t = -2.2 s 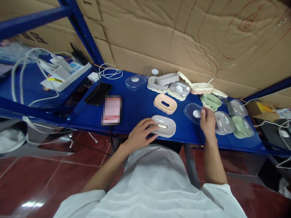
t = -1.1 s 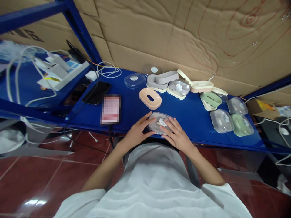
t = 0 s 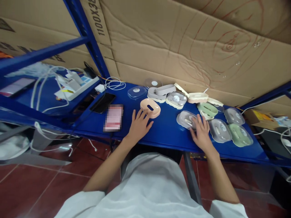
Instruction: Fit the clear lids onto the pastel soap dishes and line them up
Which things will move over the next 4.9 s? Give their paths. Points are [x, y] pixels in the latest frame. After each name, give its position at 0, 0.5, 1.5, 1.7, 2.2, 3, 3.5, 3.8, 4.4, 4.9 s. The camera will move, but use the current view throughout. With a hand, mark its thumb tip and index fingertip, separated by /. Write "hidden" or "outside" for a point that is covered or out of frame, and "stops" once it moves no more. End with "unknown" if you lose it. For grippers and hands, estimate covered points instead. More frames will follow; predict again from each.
clear plastic lid: [188, 119] [193, 116] stops
peach soap dish: [150, 108] [158, 123] [157, 129] [156, 128] [155, 127] [159, 127] [152, 127] [153, 129] [150, 127] [150, 128]
clear plastic lid: [137, 92] [137, 92] [137, 92] [137, 92] [137, 92] [137, 92] [137, 92] [135, 94] [143, 107] [151, 127]
grey soap dish: [165, 90] [161, 89] [163, 110] [159, 110] [164, 112] stops
cream soap dish base: [156, 99] [156, 99] [156, 99] [156, 99] [152, 95] [160, 135] [152, 134] [153, 136] [148, 135] hidden
left hand: [153, 122]/[156, 115] [150, 131]/[155, 126] [152, 137]/[153, 135] [152, 137]/[154, 135] [152, 136]/[153, 133] [157, 138]/[159, 135] [151, 139]/[153, 135] [149, 138]/[151, 135] [146, 137]/[144, 128] [148, 137]/[147, 122]
right hand: [189, 129]/[189, 118] [164, 95]/[163, 92] [158, 98]/[157, 99] [154, 100]/[156, 102] [158, 95]/[158, 97] [169, 139]/[168, 127] [161, 135]/[156, 131] [145, 101]/[135, 95] [143, 114]/[138, 103] [153, 138]/[146, 129]

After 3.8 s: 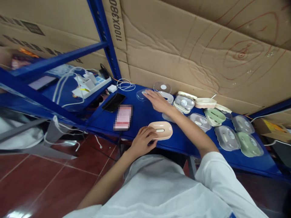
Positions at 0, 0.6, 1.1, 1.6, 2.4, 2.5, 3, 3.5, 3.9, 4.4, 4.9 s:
peach soap dish: [161, 130] [159, 129] [158, 129] [158, 129] [157, 130] [157, 130] [157, 132] [157, 133] [157, 133] [157, 133] [149, 122]
clear plastic lid: [144, 95] [152, 108] [158, 128] [158, 128] [157, 129] [157, 129] [157, 131] [157, 131] [157, 132] [158, 132] [149, 121]
left hand: [156, 139]/[159, 136] [153, 137]/[152, 129] [155, 138]/[155, 123] [155, 138]/[155, 125] [153, 139]/[155, 125] [153, 139]/[155, 124] [154, 141]/[156, 126] [153, 141]/[156, 125] [154, 142]/[156, 125] [153, 142]/[156, 125] [148, 134]/[147, 121]
right hand: [154, 103]/[144, 96] [152, 115]/[148, 104] [159, 140]/[154, 130] [161, 140]/[156, 132] [160, 141]/[153, 134] [160, 141]/[154, 133] [159, 143]/[153, 136] [160, 143]/[153, 137] [159, 143]/[151, 136] [159, 144]/[154, 136] [152, 131]/[146, 120]

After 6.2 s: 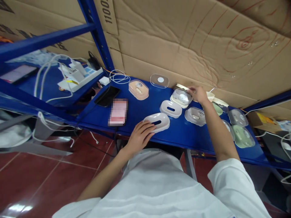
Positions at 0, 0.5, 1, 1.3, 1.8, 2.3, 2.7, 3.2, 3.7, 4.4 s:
grey soap dish: [156, 122] [150, 117] [160, 125] [157, 124] [156, 125] [158, 126] [160, 125] [158, 123] [160, 124] [148, 120]
clear plastic lid: [160, 81] [160, 81] [160, 81] [160, 81] [158, 83] [157, 123] [160, 124] [158, 122] [160, 122] [148, 119]
cream soap dish base: [185, 88] [159, 127] [161, 133] hidden hidden hidden hidden hidden hidden hidden
left hand: [152, 133]/[156, 128] [146, 129]/[150, 123] [155, 136]/[160, 131] [151, 133]/[154, 130] [150, 133]/[153, 130] [152, 134]/[150, 121] [152, 134]/[149, 124] [154, 134]/[151, 117] [153, 133]/[153, 121] [146, 129]/[143, 119]
right hand: [188, 88]/[187, 87] [164, 136]/[162, 128] [167, 135]/[162, 129] [173, 117]/[171, 110] [163, 85]/[163, 78] [170, 123]/[162, 116] [171, 135]/[160, 129] [167, 130]/[156, 126] [166, 133]/[160, 126] [151, 132]/[147, 122]

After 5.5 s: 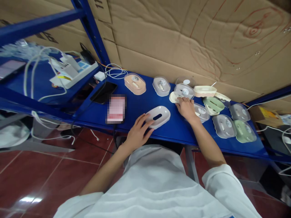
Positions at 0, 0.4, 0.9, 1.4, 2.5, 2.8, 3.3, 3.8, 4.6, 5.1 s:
grey soap dish: [157, 117] [157, 112] [156, 120] [156, 119] [153, 125] [152, 118] [151, 100] stops
clear plastic lid: [184, 91] [184, 91] [184, 91] [178, 97] [153, 123] [152, 116] [151, 99] stops
grey soap dish: [185, 92] [185, 92] [185, 92] [185, 92] [185, 92] [185, 92] [177, 101] [155, 122] stops
clear plastic lid: [186, 82] [186, 82] [186, 82] [186, 82] [186, 82] [186, 82] [186, 82] [184, 83] [170, 116] [177, 118]
cream soap dish base: [176, 97] [160, 125] [156, 129] hidden hidden hidden hidden hidden hidden hidden
left hand: [152, 130]/[155, 122] [149, 126]/[152, 119] [151, 131]/[150, 124] [149, 129]/[149, 123] [149, 132]/[148, 120] [147, 127]/[147, 115] [147, 126]/[149, 117] [154, 134]/[156, 128] [149, 134]/[154, 131] [151, 134]/[155, 130]
right hand: [177, 104]/[177, 100] [171, 119]/[166, 116] [162, 131]/[155, 126] [174, 109]/[176, 100] [164, 132]/[152, 127] [159, 125]/[151, 116] [173, 109]/[172, 103] [184, 90]/[186, 79] [171, 124]/[171, 115] [201, 93]/[200, 90]

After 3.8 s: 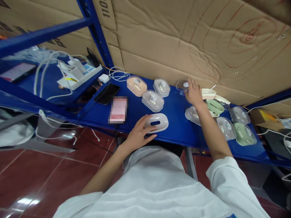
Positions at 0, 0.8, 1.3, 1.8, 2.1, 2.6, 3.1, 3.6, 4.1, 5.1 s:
grey soap dish: [156, 123] [154, 126] [156, 125] [151, 113] [155, 117] [158, 120] [156, 123] [158, 125] [158, 125] [179, 94]
clear plastic lid: [184, 86] [170, 117] [177, 119] [177, 119] [177, 119] [177, 119] [177, 119] [159, 124] [159, 124] [180, 93]
cream soap dish base: [209, 91] [209, 91] [204, 93] [166, 128] [163, 124] [160, 130] [156, 131] hidden hidden hidden
left hand: [154, 135]/[157, 129] [150, 134]/[154, 131] [151, 134]/[156, 131] [143, 126]/[145, 120] [149, 127]/[151, 123] [152, 132]/[156, 127] [150, 133]/[154, 129] [152, 134]/[153, 120] [153, 134]/[154, 120] [151, 131]/[155, 124]
right hand: [184, 92]/[186, 81] [171, 126]/[171, 116] [201, 96]/[200, 92] [165, 139]/[158, 134] [160, 137]/[157, 132] [167, 137]/[165, 129] [166, 133]/[163, 125] [169, 130]/[164, 123] [166, 137]/[159, 127] [187, 114]/[192, 106]

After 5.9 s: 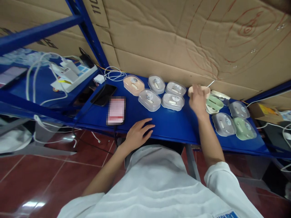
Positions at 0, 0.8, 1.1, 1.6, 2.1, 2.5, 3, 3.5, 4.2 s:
peach soap dish: [199, 91] [171, 128] [162, 124] [157, 121] [153, 117] [151, 115] [150, 116] [147, 112] [159, 123]
green soap dish: [214, 102] [214, 102] [212, 102] [212, 102] [179, 117] [177, 119] [184, 120] stops
cream soap dish base: [211, 110] [211, 110] [211, 110] [211, 110] [211, 110] [211, 110] [205, 107] [178, 124] [163, 131]
clear plastic lid: hidden [206, 95] [204, 95] [190, 109] stops
left hand: [151, 131]/[154, 127] [157, 137]/[164, 129] [157, 137]/[158, 128] [152, 131]/[152, 125] [147, 126]/[149, 119] [145, 126]/[147, 119] [147, 126]/[147, 122] [141, 123]/[142, 119] [154, 133]/[157, 130]
right hand: [189, 96]/[189, 88] [184, 126]/[177, 120] [202, 100]/[206, 92] [201, 104]/[207, 98] [174, 125]/[171, 117] [176, 128]/[176, 117] [199, 115]/[199, 108] [179, 138]/[172, 132] [169, 133]/[168, 123]

